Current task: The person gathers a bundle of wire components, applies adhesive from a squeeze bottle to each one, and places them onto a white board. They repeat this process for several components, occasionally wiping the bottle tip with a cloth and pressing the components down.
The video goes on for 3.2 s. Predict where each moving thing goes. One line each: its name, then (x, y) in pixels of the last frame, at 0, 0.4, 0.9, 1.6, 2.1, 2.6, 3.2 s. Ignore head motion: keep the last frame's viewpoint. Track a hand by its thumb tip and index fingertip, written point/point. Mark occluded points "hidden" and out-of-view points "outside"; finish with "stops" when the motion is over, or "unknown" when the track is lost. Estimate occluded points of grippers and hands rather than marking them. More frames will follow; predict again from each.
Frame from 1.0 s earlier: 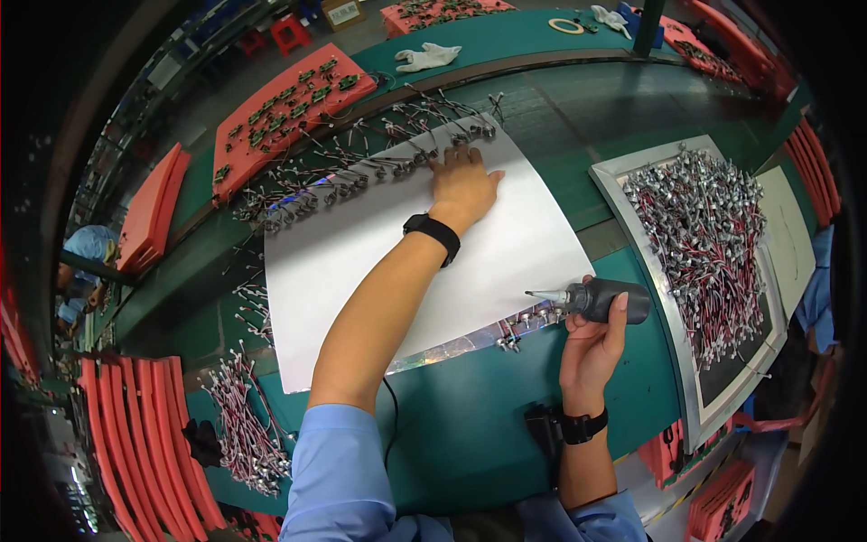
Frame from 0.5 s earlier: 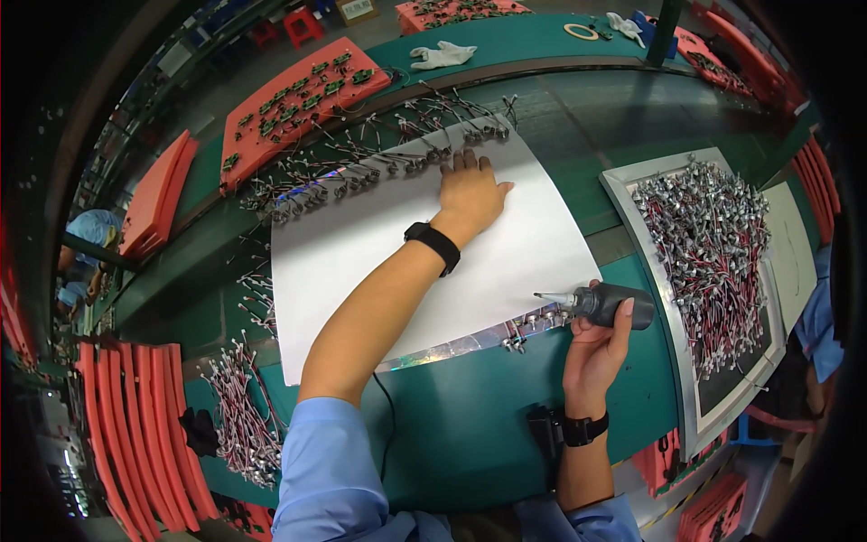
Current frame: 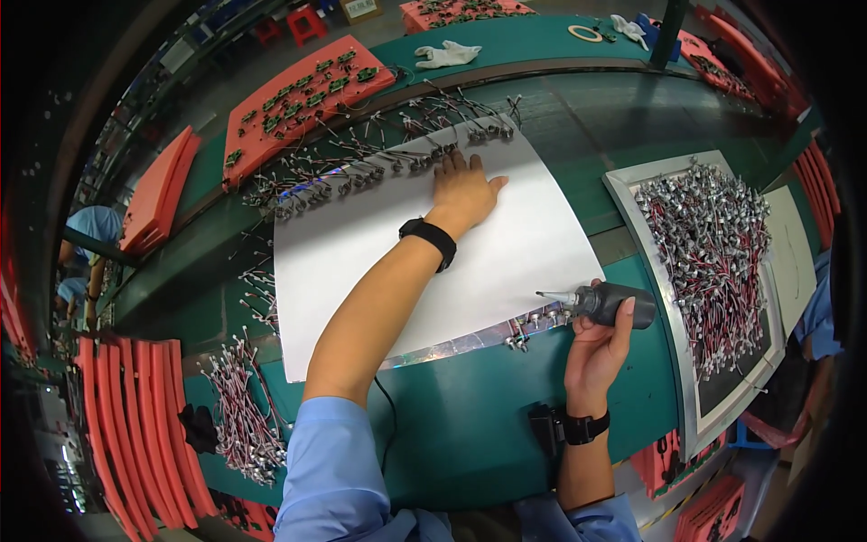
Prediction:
dark squeeze bottle of adhesive: (612, 305) (613, 305) (611, 303) (576, 304) (538, 308) (545, 326) (480, 375)
red and black wire component with metal head: (267, 394) (267, 394) (267, 394) (267, 394) (267, 394) (262, 387) (302, 344)
left hand: (500, 179)/(470, 157) (499, 171)/(472, 150) (482, 240)/(455, 206) (265, 489)/(265, 487) (286, 447)/(273, 439) (275, 423)/(274, 417) (318, 392)/(325, 379)
right hand: (634, 302)/(613, 287) (634, 301)/(613, 286) (634, 299)/(611, 283) (608, 297)/(585, 286) (569, 300)/(543, 294) (569, 318)/(546, 300) (502, 394)/(488, 328)

